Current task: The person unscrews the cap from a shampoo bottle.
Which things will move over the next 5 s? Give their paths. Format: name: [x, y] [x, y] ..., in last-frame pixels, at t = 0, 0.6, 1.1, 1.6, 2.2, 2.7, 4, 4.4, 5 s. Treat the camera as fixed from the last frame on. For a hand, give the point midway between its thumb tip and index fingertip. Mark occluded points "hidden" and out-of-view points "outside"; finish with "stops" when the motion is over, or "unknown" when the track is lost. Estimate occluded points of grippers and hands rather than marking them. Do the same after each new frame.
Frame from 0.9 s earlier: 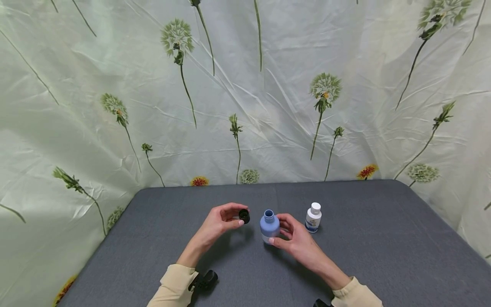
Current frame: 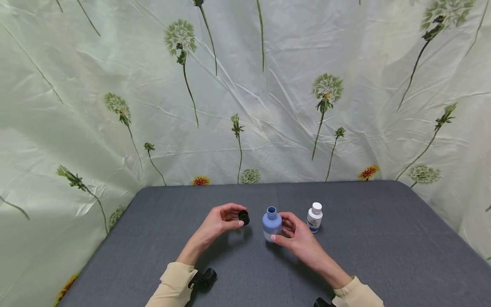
blue bottle: [272, 224] [268, 222] [262, 214] [257, 208] [255, 206] [251, 203] [244, 199] stops
black cap: [244, 217] [239, 216] [232, 214] [229, 213] [226, 211] [225, 208] [218, 205] stops
left hand: [242, 218] [238, 216] [231, 213] [228, 214] [224, 212] [223, 209] [216, 208] stops
right hand: [269, 228] [266, 225] [260, 216] [256, 210] [253, 207] [249, 205] [242, 202] stops

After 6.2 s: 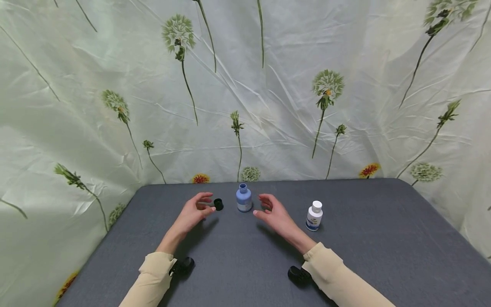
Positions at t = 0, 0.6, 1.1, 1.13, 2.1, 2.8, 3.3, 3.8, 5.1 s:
left hand: [210, 202] [221, 212] [237, 219] [239, 219] [274, 218] [292, 212] [307, 209] [313, 210] [317, 208]
right hand: [254, 204] [262, 213] [271, 222] [271, 223] [305, 234] [322, 222] [317, 218] [314, 217] [311, 217]

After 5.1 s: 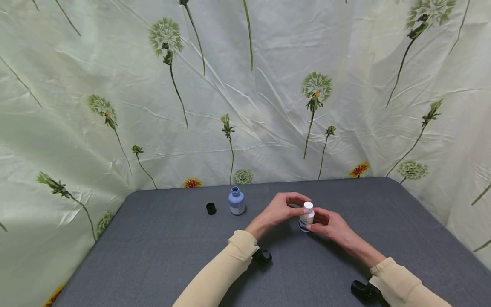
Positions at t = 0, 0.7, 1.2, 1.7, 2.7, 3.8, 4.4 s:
white bottle: [306, 220] [305, 218] [299, 216] [291, 218] [280, 225] [268, 229] [265, 230]
white cap: [308, 206] [304, 203] [298, 201] [289, 202] [276, 208] [263, 210] [260, 215]
left hand: [309, 208] [305, 205] [298, 202] [289, 203] [277, 210] [263, 212] [261, 217]
right hand: [304, 218] [303, 217] [297, 215] [289, 216] [277, 224] [264, 228] [262, 229]

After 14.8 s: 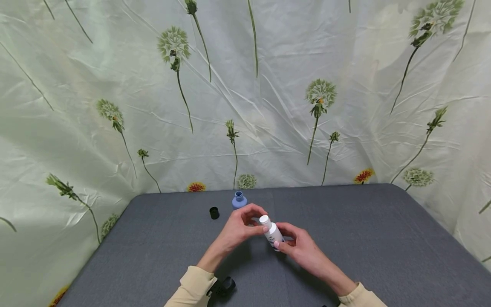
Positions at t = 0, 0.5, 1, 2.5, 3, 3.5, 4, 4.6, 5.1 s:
left hand: [266, 223] [267, 223] [266, 224] [265, 223] [264, 221] [263, 217] stops

